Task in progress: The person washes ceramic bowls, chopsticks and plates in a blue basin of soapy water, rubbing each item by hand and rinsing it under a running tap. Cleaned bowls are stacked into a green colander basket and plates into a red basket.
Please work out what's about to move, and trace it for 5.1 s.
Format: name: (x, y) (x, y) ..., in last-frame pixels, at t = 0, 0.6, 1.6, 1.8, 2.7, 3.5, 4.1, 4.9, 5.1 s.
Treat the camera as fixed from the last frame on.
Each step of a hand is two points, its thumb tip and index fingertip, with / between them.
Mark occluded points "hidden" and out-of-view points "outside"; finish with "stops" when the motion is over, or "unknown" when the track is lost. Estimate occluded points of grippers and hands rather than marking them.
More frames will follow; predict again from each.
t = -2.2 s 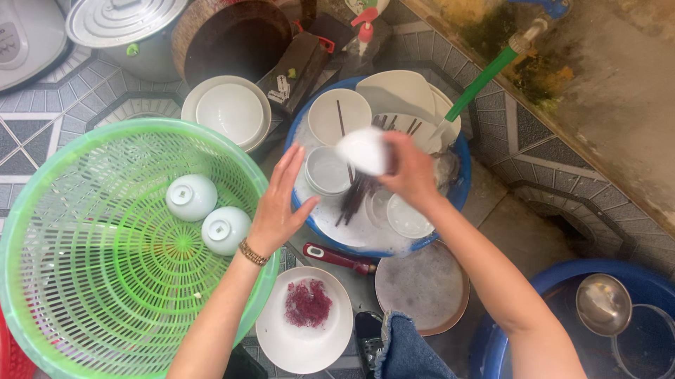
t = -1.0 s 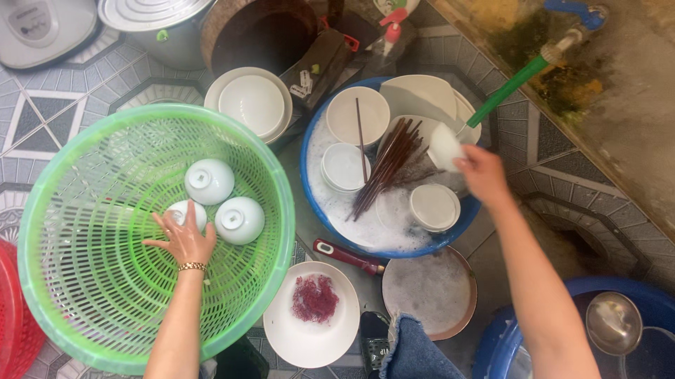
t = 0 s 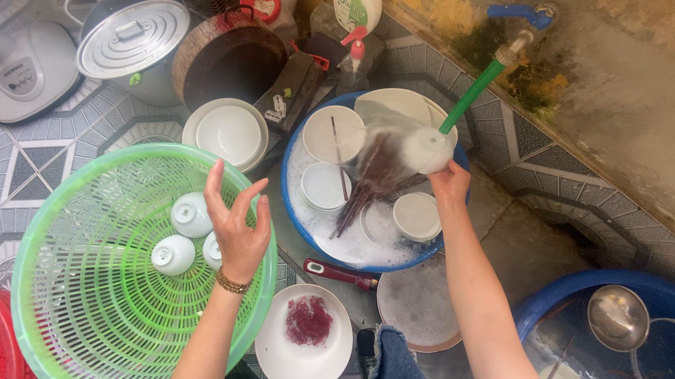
white ceramic rice bowl: (426, 151) (419, 155) (183, 239) (186, 243) (171, 246) stops
white ceramic rice bowl: (418, 216) (418, 216) (432, 195) (428, 196) (433, 149) (398, 154) (192, 226) (226, 236) (226, 236)
white ceramic rice bowl: hidden hidden hidden hidden (420, 208) (420, 208) (419, 196) (442, 134) (428, 148)
left hand: (263, 199)/(264, 182) (285, 203)/(289, 188) (168, 221)/(173, 225) (176, 222)/(158, 235) (269, 186)/(257, 165) (331, 204)/(325, 178) (195, 217)/(195, 208) (238, 219)/(194, 204) (228, 196)/(193, 176)
right hand: (450, 149)/(443, 135) (443, 158)/(428, 144) (422, 219)/(418, 208) (423, 208)/(426, 202) (448, 148)/(443, 138) (428, 159)/(412, 147) (402, 218)/(405, 197) (440, 162)/(431, 152) (433, 181)/(422, 166)

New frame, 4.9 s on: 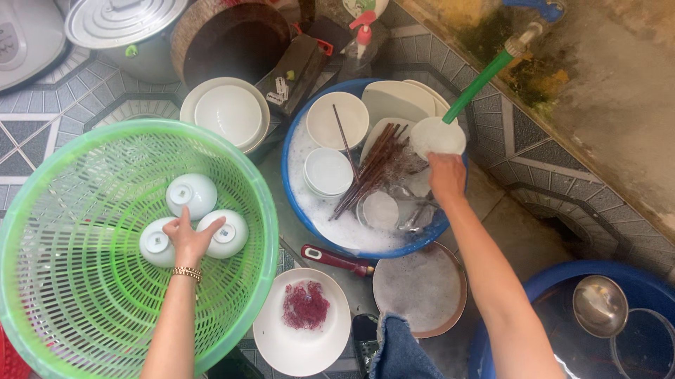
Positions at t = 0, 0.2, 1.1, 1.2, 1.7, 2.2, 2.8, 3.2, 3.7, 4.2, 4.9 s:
white ceramic rice bowl: (438, 139) (424, 152) (425, 150) (419, 145) (293, 185) (210, 227) (217, 230) stops
small white ceramic cup: (380, 211) (380, 211) (380, 211) (380, 211) (381, 208) (381, 207) (392, 191) (430, 141) (428, 143) (305, 188) (211, 274)
left hand: (230, 216)/(184, 198) (223, 192)/(186, 170) (304, 206)/(297, 182) (308, 209)/(303, 185) (296, 197)/(269, 159) (215, 215)/(204, 207) (225, 206)/(188, 187) (274, 200)/(255, 170) (285, 207)/(273, 181) (309, 207)/(287, 171) (222, 272)/(219, 256)
right hand: (433, 166)/(425, 156) (426, 184)/(415, 169) (446, 157)/(437, 143) (440, 155)/(430, 141) (328, 187)/(311, 170) (394, 229)/(384, 212) (402, 190)/(396, 189) (421, 154)/(422, 150) (444, 145)/(433, 133) (337, 184)/(319, 176) (387, 206)/(382, 198)

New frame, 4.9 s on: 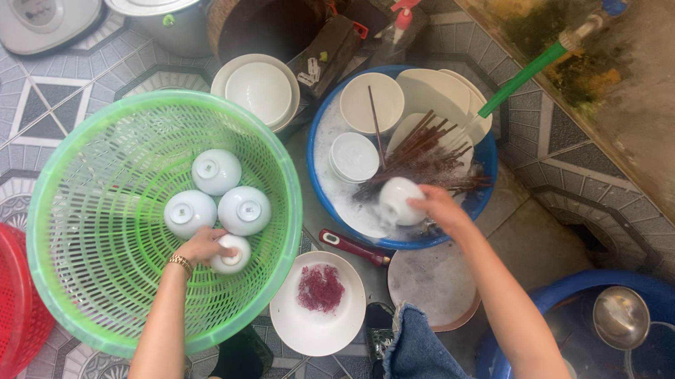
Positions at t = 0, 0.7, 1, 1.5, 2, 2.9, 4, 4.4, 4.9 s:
white ceramic rice bowl: (402, 201) (462, 141) (455, 148) (452, 135) (348, 166) (186, 215) stops
white ceramic rice bowl: hidden hidden hidden hidden hidden hidden (442, 140) (449, 147) (439, 157)
white ceramic rice bowl: (354, 157) (354, 157) (354, 157) (354, 157) (354, 157) (354, 157) (354, 157) (358, 166) (371, 158)
left hand: (240, 253)/(238, 237) (287, 203)/(277, 175) (303, 207)/(298, 181) (320, 221)/(320, 195) (345, 200)/(314, 151) (188, 207)/(155, 202) (348, 208)/(345, 181) (359, 183)/(367, 164) (365, 177)/(378, 155)
right hand: (409, 201)/(405, 193) (457, 169)/(454, 154) (471, 150)/(468, 134) (471, 136)/(464, 122) (382, 167)/(362, 153) (444, 177)/(462, 171) (450, 143)/(445, 138) (445, 175)/(434, 166) (429, 180)/(421, 173)

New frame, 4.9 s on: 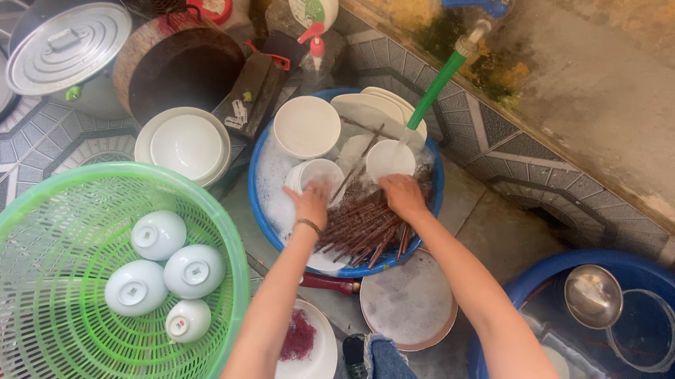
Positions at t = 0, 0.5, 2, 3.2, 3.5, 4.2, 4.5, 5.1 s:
white ceramic rice bowl: (390, 162) (381, 153) (331, 176) (164, 227) (163, 229) (155, 232) stops
white ceramic rice bowl: (321, 179) (327, 184) hidden (340, 175) (394, 149) (385, 147) (389, 150) (382, 143)
bunch of brown chopsticks: (366, 225) (366, 225) (366, 225) (366, 225) (366, 225) (378, 217) stops
left hand: (323, 197)/(331, 172) (328, 209)/(325, 205) (332, 189)/(305, 162) (169, 208)/(133, 214) (163, 203)/(125, 196) (368, 255)/(362, 214) (358, 250)/(359, 218) (351, 248)/(356, 218)
right hand: (386, 187)/(377, 181) (389, 158)/(385, 149) (367, 174)/(353, 164) (360, 168)/(354, 165) (408, 140)/(402, 133) (393, 149)/(389, 140) (410, 143)/(402, 132) (393, 146)/(390, 137)

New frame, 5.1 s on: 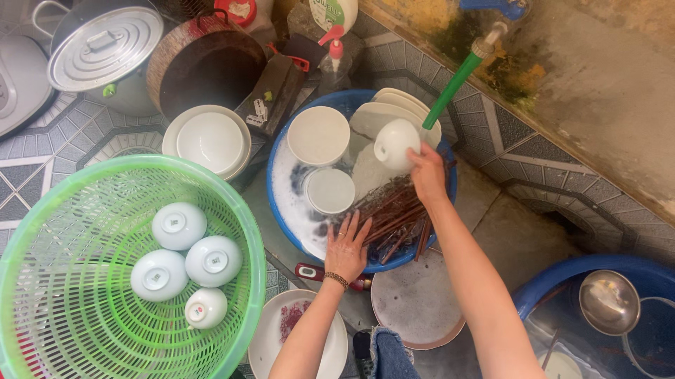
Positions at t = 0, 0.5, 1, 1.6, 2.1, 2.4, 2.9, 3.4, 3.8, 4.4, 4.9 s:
white ceramic rice bowl: (398, 144) (400, 146) (241, 174) (96, 266) (118, 257) (113, 253) stops
white bowl with red base stamp: (330, 191) (330, 191) (329, 183) (361, 167) (431, 143) (423, 142) (414, 145) (342, 175) (147, 220) (123, 308) (115, 306)
white ceramic rice bowl: hidden hidden hidden (328, 186) (328, 186) (328, 186) (328, 186) (330, 184) (332, 182) (343, 170) (399, 138)
bunch of brown chopsticks: (390, 218) (377, 211) stops
left hand: (363, 248)/(369, 218) (375, 230)/(370, 204) (232, 178)/(223, 163) (94, 245)/(77, 266) (112, 246)/(102, 256) (128, 207)/(83, 202) (298, 196)/(291, 175) (328, 209)/(304, 180) (157, 223)/(135, 214) (121, 288)/(127, 293) (118, 257)/(65, 271)
right hand: (408, 148)/(405, 139) (409, 159)/(406, 148) (330, 207)/(323, 188) (384, 151)/(374, 147) (425, 167)/(420, 158) (423, 168)/(419, 157) (433, 142)/(427, 129) (374, 171)/(361, 155) (341, 206)/(331, 200) (353, 163)/(350, 165) (406, 148)/(409, 141)

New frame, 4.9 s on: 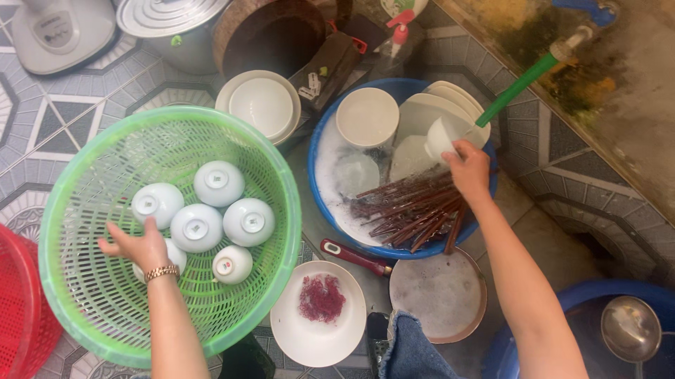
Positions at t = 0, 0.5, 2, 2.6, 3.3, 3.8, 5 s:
white ceramic rice bowl: (442, 141) (445, 145) (168, 220) (193, 272) (191, 280) stops
white ceramic rice bowl: (356, 175) (356, 175) hidden hidden (425, 144) (437, 156) (306, 185)
left hand: (151, 211)/(101, 215) (300, 186)/(291, 161) (167, 217)/(156, 205) (200, 258)/(185, 255) (280, 202)/(266, 178) (331, 221)/(326, 195) (311, 196)/(277, 164)
right hand: (446, 153)/(449, 146) (458, 147)/(457, 140) (351, 204)/(348, 195) (367, 189)/(369, 190) (438, 151)/(431, 141) (444, 164)/(443, 152) (340, 170)/(321, 172)

